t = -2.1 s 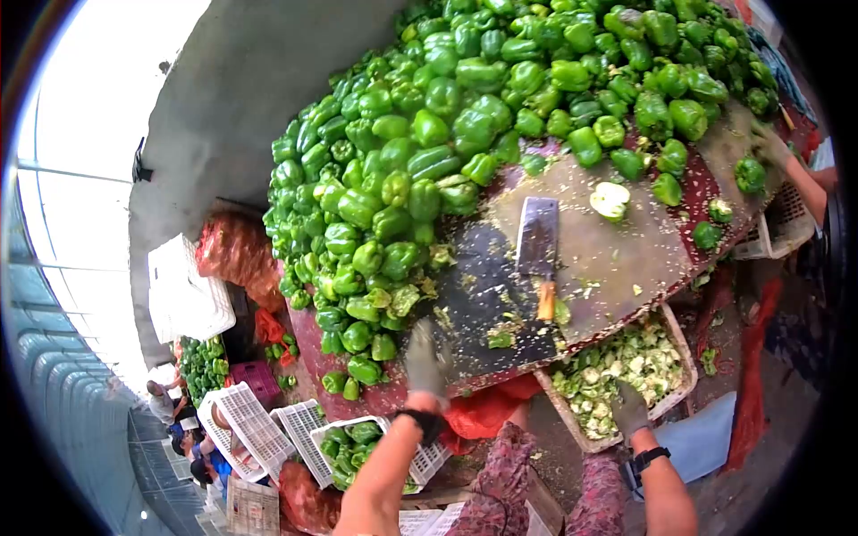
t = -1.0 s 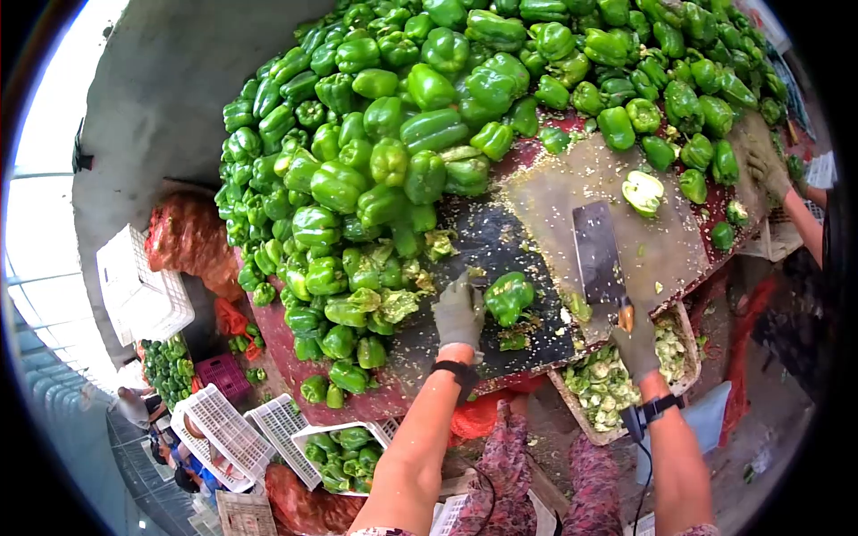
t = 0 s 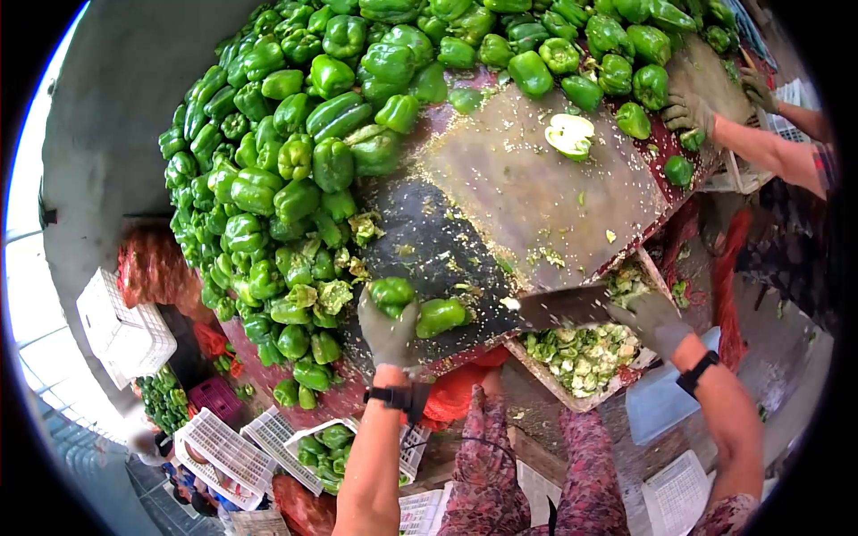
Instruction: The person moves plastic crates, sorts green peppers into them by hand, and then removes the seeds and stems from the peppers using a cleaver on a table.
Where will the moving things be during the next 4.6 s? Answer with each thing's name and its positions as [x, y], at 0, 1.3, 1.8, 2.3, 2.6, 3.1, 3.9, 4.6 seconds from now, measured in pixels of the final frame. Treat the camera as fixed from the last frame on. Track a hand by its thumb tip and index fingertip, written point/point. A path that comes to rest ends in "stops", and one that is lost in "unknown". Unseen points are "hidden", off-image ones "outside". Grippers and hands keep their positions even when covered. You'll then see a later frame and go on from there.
cleaver with wooden handle: [574, 307] [446, 267] [613, 338] [548, 306] [583, 316] [613, 295] [624, 333] [541, 313]
squat dark green pepper: [391, 295] hidden [389, 356] stops
oblong light green pepper: [440, 318] [385, 340] [434, 286] [428, 291] stops
curved green pepper: hidden hidden hidden hidden [347, 260] [462, 311] [513, 302] [507, 307]
left hand: [415, 303]/[372, 285] [403, 343]/[367, 330] [435, 293]/[408, 268] [370, 241]/[373, 231] [346, 268]/[339, 257] [426, 335]/[422, 312] [485, 332]/[467, 321] [493, 336]/[474, 310]
right hand: [635, 320]/[615, 308] [511, 272]/[485, 264] [667, 325]/[647, 315] [603, 349]/[597, 319] [621, 355]/[620, 326] [637, 359]/[640, 333] [624, 380]/[632, 351] [560, 355]/[565, 326]

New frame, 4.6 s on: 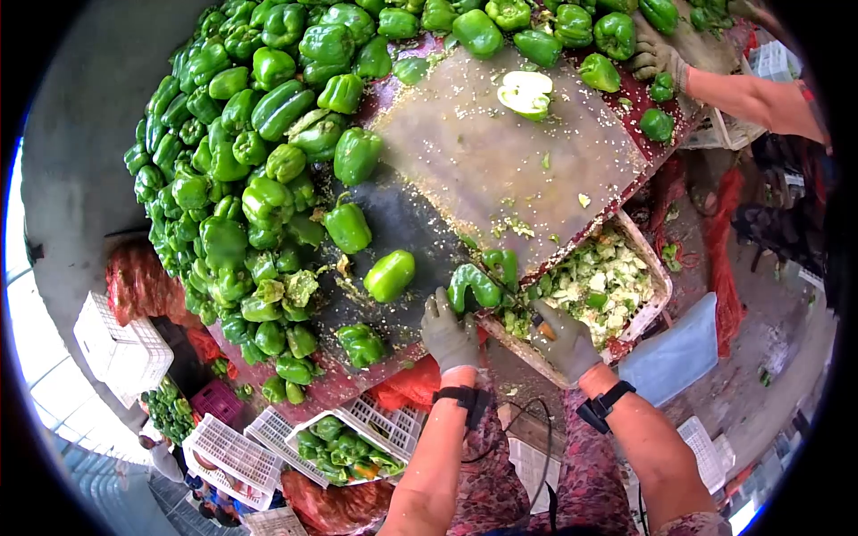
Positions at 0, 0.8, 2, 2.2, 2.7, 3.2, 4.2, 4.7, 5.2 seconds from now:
cleaver with wooden handle: [507, 291] [549, 317] [597, 291] [556, 266] [534, 222] [535, 219] [545, 214] stops
curved green pepper: [475, 285] [449, 336] hidden hidden hidden hidden hidden hidden hidden
pale rotten pepper piece: [300, 288] [300, 288] [300, 288] [300, 288] [275, 286] [502, 336] hidden hidden hidden
damaged green pepper piece: hidden hidden hidden hidden hidden [245, 273] [414, 342] [551, 299] hidden
left hand: [463, 317]/[439, 291] [433, 357]/[442, 346] [430, 330]/[413, 311] [330, 311]/[301, 295] [289, 290]/[276, 277] [426, 349]/[394, 307] [391, 354]/[378, 317] [270, 270]/[263, 256] [417, 341]/[400, 311]
right hand: [536, 335]/[539, 302] [562, 370]/[571, 342] [596, 359]/[609, 335] [572, 335]/[583, 308] [552, 289]/[562, 261] [566, 283]/[573, 254] [566, 274]/[575, 250] stops

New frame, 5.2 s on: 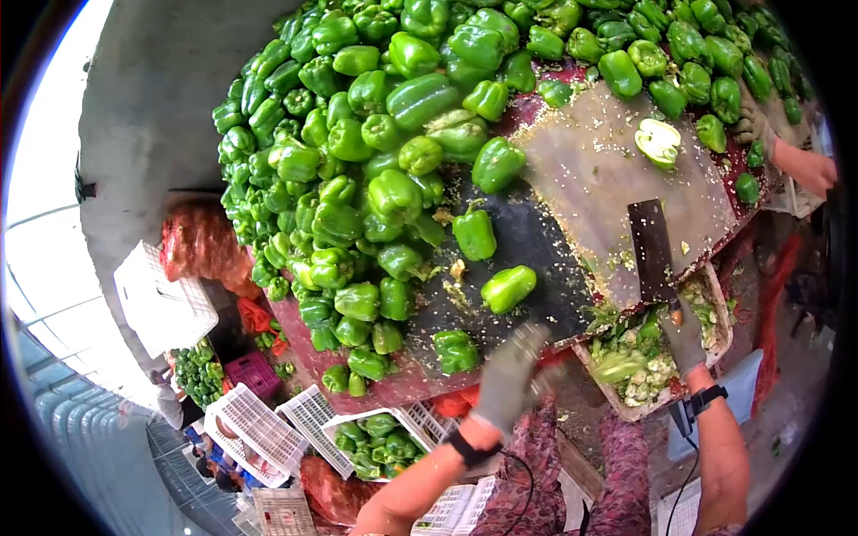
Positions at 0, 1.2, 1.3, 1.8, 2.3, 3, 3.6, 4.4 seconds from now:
cleaver with wooden handle: [653, 256] [648, 259] [648, 259] [646, 259] [645, 259] [642, 260] [643, 261] [625, 257]
ribbed green pepper with stem: [473, 234] [478, 247] [484, 260] [514, 278] stops
left hand: [542, 357]/[534, 326] [453, 232]/[451, 233] [457, 258]/[456, 251] [480, 289]/[482, 273] [575, 385]/[582, 367] [492, 307]/[475, 299] [610, 376]/[604, 358] [482, 132]/[472, 113]
right hand: [665, 315]/[674, 294] [656, 320]/[663, 302] [655, 320]/[662, 302] [653, 317]/[659, 301] [654, 316]/[661, 297] [647, 317]/[652, 303] [652, 319]/[662, 298] [644, 317]/[654, 288]

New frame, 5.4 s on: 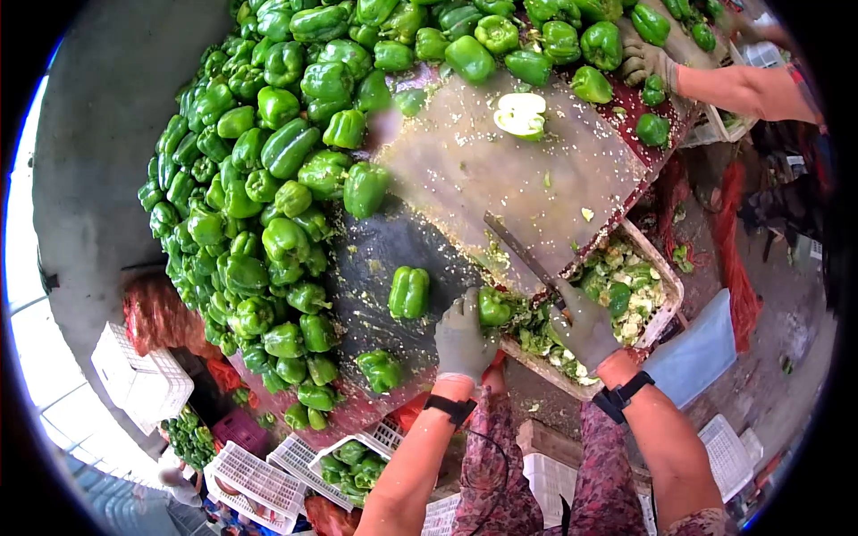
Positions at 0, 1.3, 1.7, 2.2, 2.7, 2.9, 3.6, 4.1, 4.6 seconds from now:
cleaver with wooden handle: [526, 260] [526, 253] [545, 225] [513, 232] [521, 262] [532, 249] [530, 252] [512, 228] [513, 258]
oblong light green pepper: [491, 308] [594, 130] stops
ribbed green pepper with stem: [409, 292] [376, 256] [456, 256] [495, 130] stops
blocky green pepper: [365, 189] [365, 189] [365, 189] [365, 189] [365, 190] [365, 189] [406, 221] [479, 179] [486, 171]
left hand: [493, 329]/[474, 288] [425, 299]/[392, 278] [453, 263]/[441, 241] [368, 257]/[342, 244] [375, 216]/[368, 213] [380, 230]/[362, 219] [408, 221]/[385, 202] [365, 279]/[340, 260] [335, 181]/[337, 152]
right hand: [554, 312]/[560, 280] [544, 313]/[555, 285] [575, 325]/[589, 279] [538, 296]/[546, 263] [543, 322]/[553, 291] [558, 318]/[566, 284] [555, 329]/[566, 294] [534, 282]/[543, 247] [531, 323]/[541, 295]

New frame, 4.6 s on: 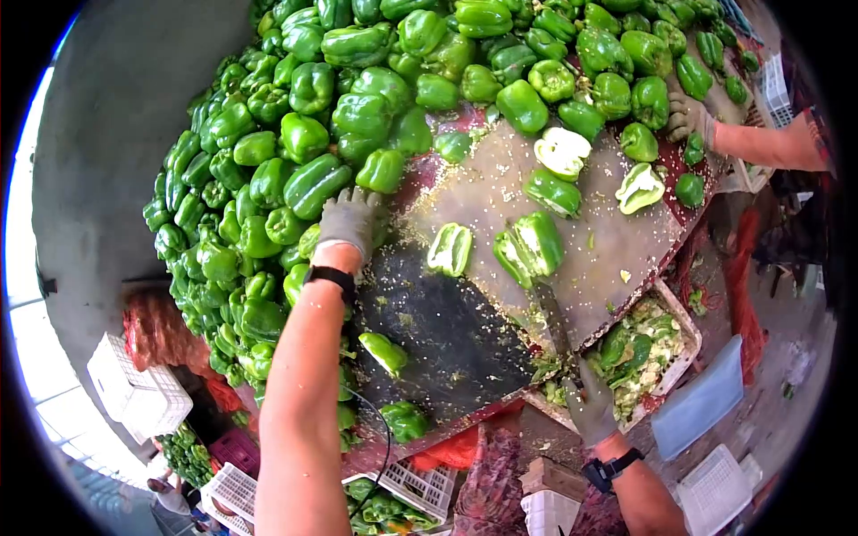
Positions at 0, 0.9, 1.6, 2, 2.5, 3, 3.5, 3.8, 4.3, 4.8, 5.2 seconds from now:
cleaver with wooden handle: [554, 322] [558, 331] [544, 345] [548, 363] [537, 347] [522, 346] [545, 341] [487, 331] [548, 330] [535, 348] [482, 332]
large green pepper: [367, 225] [392, 270] [450, 355] [454, 350] [490, 321] [472, 329] stops
bright green pepper: [309, 288] [309, 288] [309, 288] [309, 288] [309, 288] [314, 286] [393, 299] [466, 283] [476, 144] stops
glossy green pepper: hidden hidden hidden hidden hidden hidden hidden hidden [278, 306] [333, 304] [526, 239]
left hand: [369, 229]/[372, 197] [389, 299]/[411, 248] [453, 359]/[418, 340] [468, 365]/[444, 349] [418, 425]/[447, 383] [317, 285]/[297, 293] [378, 324]/[368, 302] [375, 394]/[401, 358] [265, 328]/[237, 333] [287, 335]/[277, 314] [328, 382]/[350, 338]
right hand: [568, 385]/[580, 359] [575, 387]/[586, 358] [563, 402]/[574, 373] [571, 416]/[580, 387] [573, 394]/[583, 345] [544, 409]/[554, 375] [574, 429]/[587, 387] [535, 400]/[543, 350] [559, 397]/[574, 362] [557, 420]/[565, 383] [552, 385]/[550, 342]

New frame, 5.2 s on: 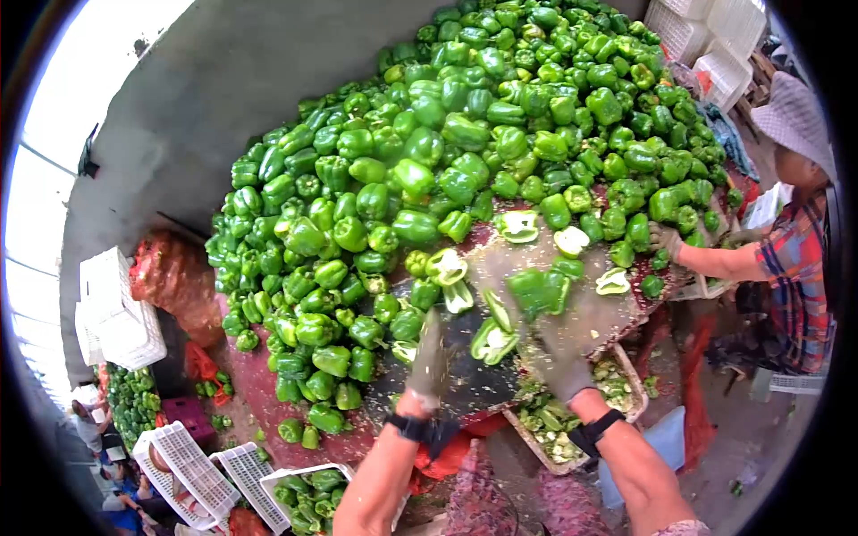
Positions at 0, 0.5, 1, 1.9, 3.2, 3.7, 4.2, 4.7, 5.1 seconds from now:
cleaver with wooden handle: [516, 319] [537, 368] [547, 364] [535, 362] [540, 352] [545, 369] [575, 345] [582, 379] [641, 310]
glossy green pepper: [538, 291] [498, 245] stops
small green pepper: hidden [383, 307] [388, 312] [367, 331] [539, 279] stops
small dark green pepper: [425, 292] [425, 292] [425, 292] [425, 292] [425, 292] [428, 290] [529, 307] [529, 308] [556, 297]
left hand: [437, 318]/[443, 304] [394, 306]/[377, 302] [415, 311]/[401, 301] [379, 340]/[360, 321] [427, 326]/[400, 303] [432, 299]/[414, 287] [488, 323]/[475, 302] [530, 324]/[518, 289] [560, 319]/[542, 271]
right hand: [548, 357]/[551, 330] [544, 411]/[553, 390] [556, 409]/[565, 388] [545, 402]/[553, 384] [546, 392]/[555, 375] [549, 413]/[557, 399] [579, 396]/[586, 379] [578, 422]/[586, 410] [634, 387]/[643, 362]

